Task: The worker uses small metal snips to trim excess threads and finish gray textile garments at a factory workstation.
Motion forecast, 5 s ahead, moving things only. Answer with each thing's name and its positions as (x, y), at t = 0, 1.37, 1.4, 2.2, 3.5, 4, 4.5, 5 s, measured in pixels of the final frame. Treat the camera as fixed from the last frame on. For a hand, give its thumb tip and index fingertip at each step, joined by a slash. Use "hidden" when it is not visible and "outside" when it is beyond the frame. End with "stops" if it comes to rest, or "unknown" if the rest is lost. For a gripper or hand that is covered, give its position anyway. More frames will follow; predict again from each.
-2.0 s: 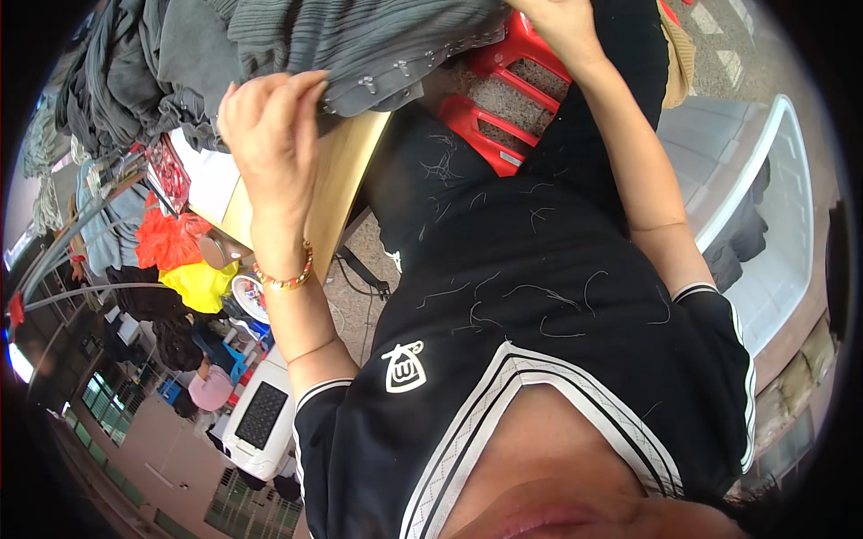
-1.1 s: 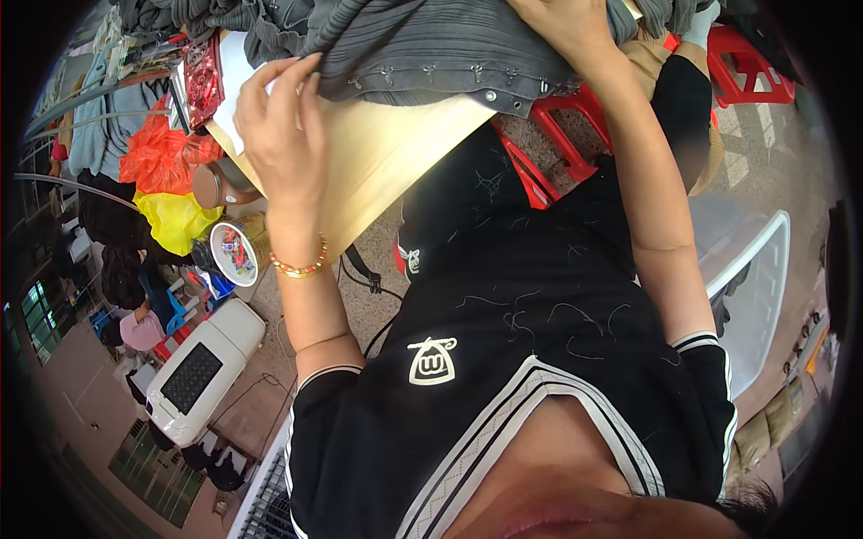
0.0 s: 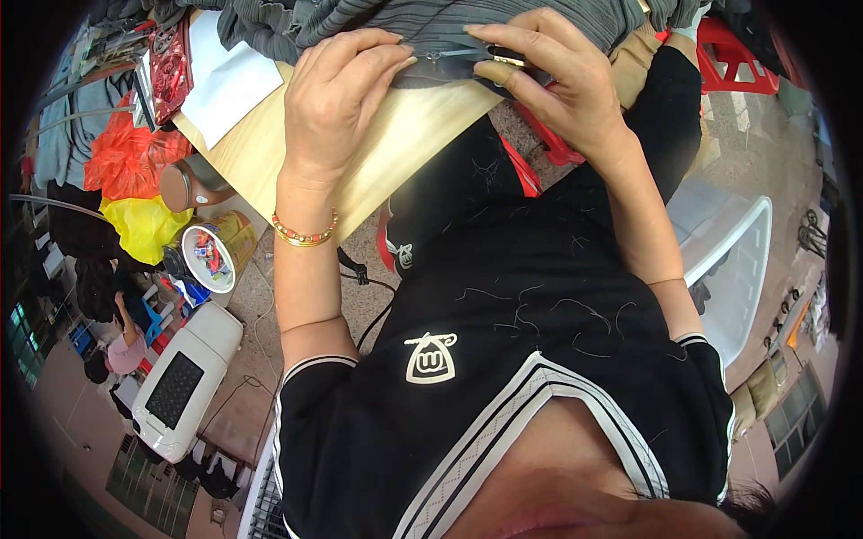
gray ribbed garment with metal hooks: (425, 27) (407, 37) (407, 35) outside (396, 1) (394, 5) (366, 6) (364, 3)
small metal thread snips: (488, 57) (487, 28) (499, 20) (569, 68) (516, 70) (530, 70) (503, 56) (509, 52)
left hand: (399, 63)/(399, 52) (339, 37)/(343, 30) (339, 38)/(342, 34) (453, 59)/(454, 41) (456, 58)/(447, 50) (447, 51)/(438, 45) (416, 36)/(423, 25) (426, 36)/(431, 28)
right hand: (487, 72)/(478, 21) (488, 43)/(479, 1) (499, 40)/outside (565, 81)/(566, 47) (515, 82)/(520, 52) (526, 82)/(525, 55) (499, 64)/(502, 30) (508, 55)/(507, 25)

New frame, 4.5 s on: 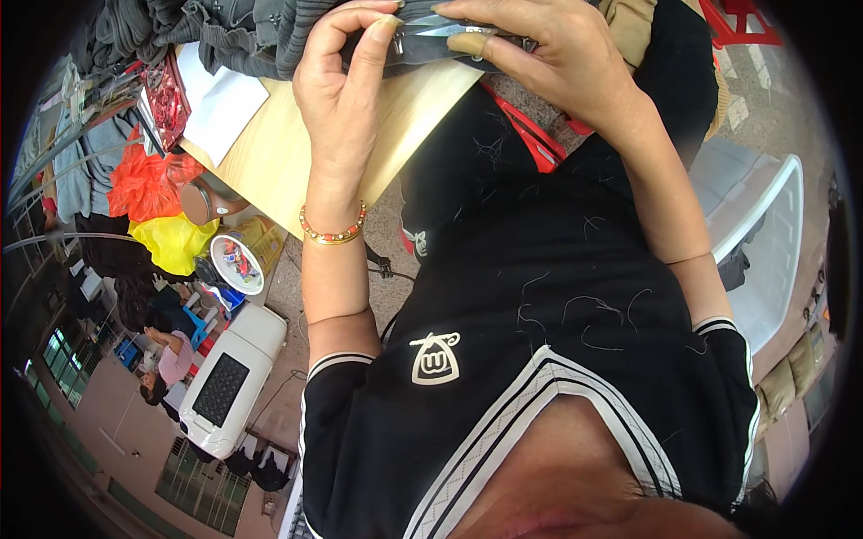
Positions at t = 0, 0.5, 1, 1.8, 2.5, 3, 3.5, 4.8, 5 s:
gray ribbed garment with metal hooks: (317, 13) (312, 13) outside outside outside outside outside outside outside
small metal thread snips: (456, 30) (457, 23) (504, 34) (556, 51) (538, 49) (532, 47) hidden (549, 58) (530, 55)
left hand: (373, 29)/(379, 17) (381, 27)/(386, 18) (422, 39)/(417, 21) (448, 35)/(440, 25) (453, 27)/(449, 22) (454, 28)/(446, 22) (448, 60)/(425, 74) (460, 47)/(463, 35) (461, 47)/(463, 38)
right hand: (455, 39)/(447, 4) (457, 27)/outside (581, 38)/(577, 12) (545, 63)/(541, 31) (526, 55)/(525, 15) (527, 61)/(523, 26) (568, 35)/(565, 7) (540, 63)/(542, 31) (525, 62)/(530, 32)

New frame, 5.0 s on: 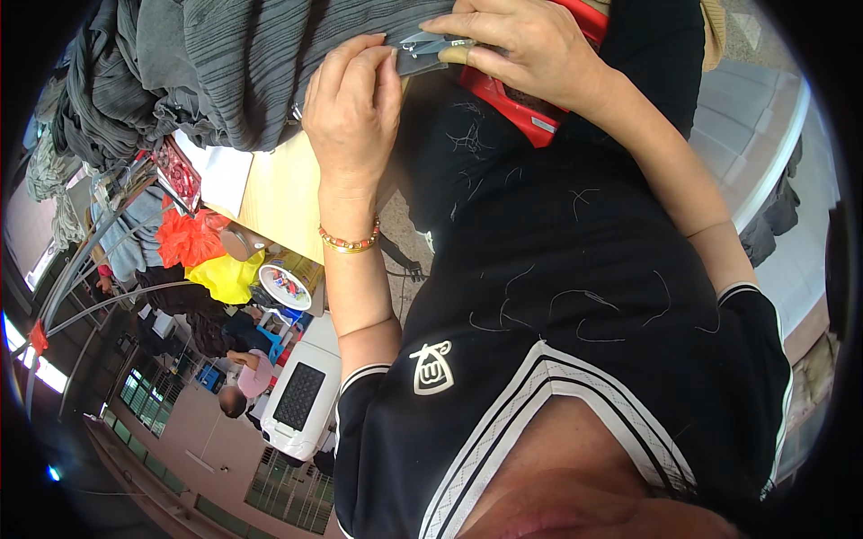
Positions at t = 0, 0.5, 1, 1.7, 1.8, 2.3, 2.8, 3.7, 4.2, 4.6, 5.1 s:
gray ribbed garment with metal hooks: (283, 47) (284, 51) (276, 55) (270, 58) (270, 59) (269, 61) (274, 57) (276, 56) (293, 31) (315, 34) (330, 38)
small metal thread snips: (449, 43) (440, 42) (442, 40) (445, 32) (445, 32) (443, 38) (445, 35) (441, 41) (488, 11) outside (557, 23)
left hand: (389, 58)/(385, 50) (385, 54)/(381, 48) (377, 51)/(371, 43) (378, 48)/(371, 43) (378, 48)/(371, 43) (378, 48)/(371, 43) (391, 57)/(385, 46) (389, 53)/(380, 46) (399, 60)/(386, 41) (467, 95)/(461, 69) (443, 57)/(461, 54)
right hand: (449, 51)/(436, 21) (452, 49)/(434, 23) (442, 45)/(426, 20) (451, 41)/(433, 17) (451, 44)/(434, 19) (452, 47)/(437, 29) (443, 42)/(429, 18) (450, 45)/(436, 26) outside (488, 7)/outside (537, 34)/(521, 9)

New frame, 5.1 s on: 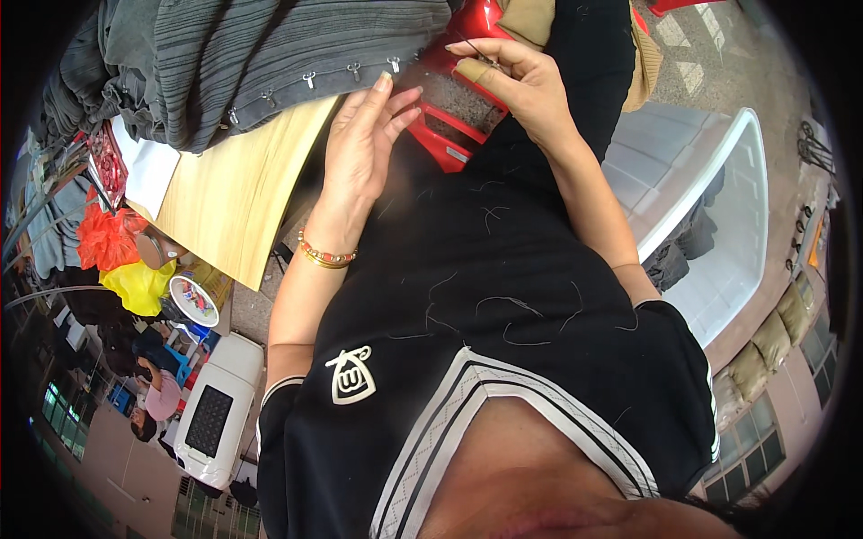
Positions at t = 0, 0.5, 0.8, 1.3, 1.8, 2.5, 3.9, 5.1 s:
gray ribbed garment with metal hooks: (276, 47) (287, 53) (280, 46) (272, 51) (261, 64) (259, 69) (262, 61) (260, 62)
small metal thread snips: (488, 59) (506, 73) (500, 91) (472, 86) (437, 86) (433, 92) (438, 94) (476, 57)
left hand: (374, 80)/(391, 79) (356, 105)/(386, 91) (342, 102)/(375, 84) (368, 114)/(385, 97) (364, 114)/(373, 91) (359, 121)/(365, 87) (361, 124)/(372, 90) (363, 115)/(375, 89)
right hand: (467, 67)/(458, 43) (479, 83)/(469, 53) (467, 103)/(464, 68) (448, 111)/(441, 60) (436, 102)/(407, 53) (435, 108)/(399, 65) (438, 113)/(399, 70) (436, 87)/(428, 44)

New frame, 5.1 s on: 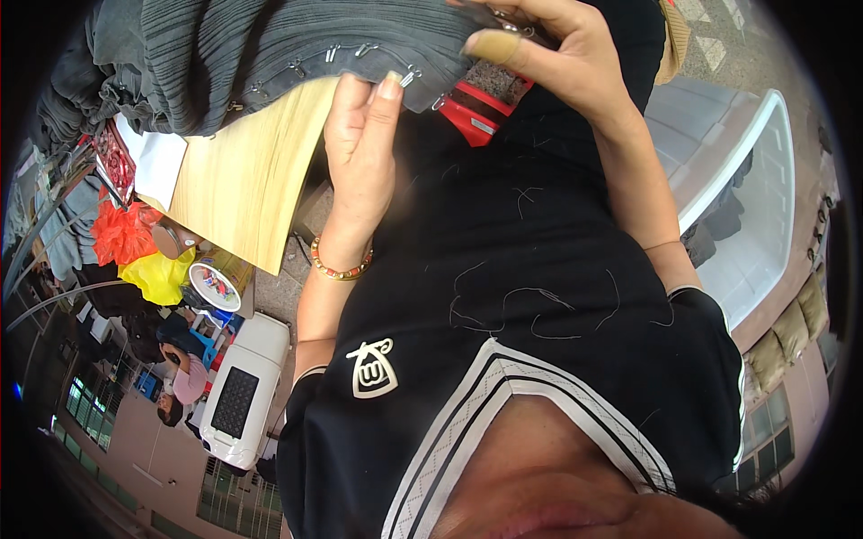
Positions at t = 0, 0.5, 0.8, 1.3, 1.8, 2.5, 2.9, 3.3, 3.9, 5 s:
gray ribbed garment with metal hooks: (263, 38) (262, 39) (258, 40) (255, 37) (242, 48) (247, 59) (256, 49) (263, 45) (264, 49) (263, 27)
small metal thread snips: (504, 20) (454, 46) (502, 28) (556, 14) (465, 56) (465, 59) (468, 59) (470, 59) (470, 60) hidden
left hand: (382, 86)/(393, 58) (392, 91)/(397, 62) (377, 81)/(386, 58) (306, 73)/(330, 25) (365, 65)/(337, 22) (380, 70)/(354, 25) (374, 70)/(355, 23) (372, 73)/(359, 27) (376, 74)/(361, 26) (384, 77)/(379, 34)
right hand: (462, 53)/(449, 7) (424, 68)/(409, 45) (459, 10)/(449, 9) (518, 34)/(512, 23) (463, 78)/(431, 20) (469, 77)/(434, 25) (466, 73)/(433, 24) (469, 75)/(437, 26) (469, 77)/(437, 28) (369, 8)/(363, 25)

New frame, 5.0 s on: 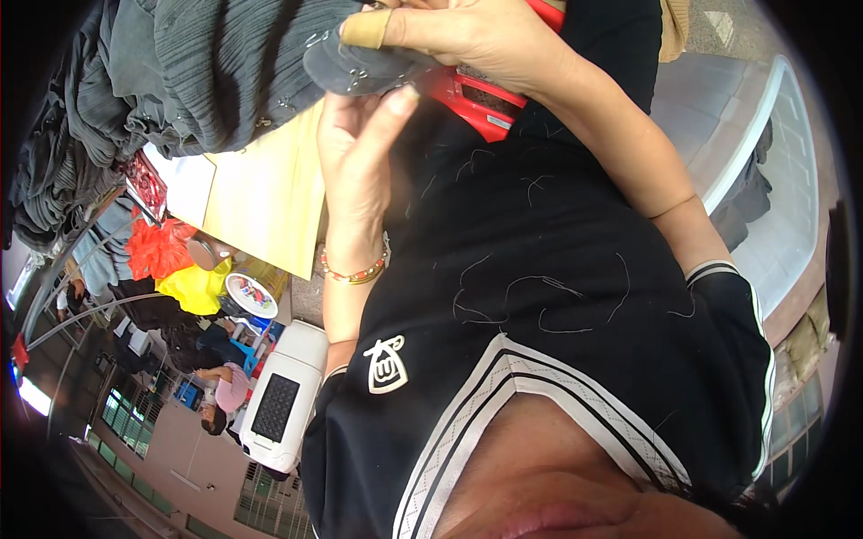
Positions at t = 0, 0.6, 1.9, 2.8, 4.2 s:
small metal thread snips: hidden (493, 21) (461, 62) (462, 62) (482, 69)
left hand: (383, 85)/(374, 45) (353, 73)/(381, 47) (372, 71)/(395, 49) (374, 67)/(407, 53) (352, 67)/(355, 46)
right hand: (353, 25)/(353, 40) (454, 48)/outside (459, 78)/(431, 21) (465, 82)/(435, 32) (482, 87)/(452, 37)

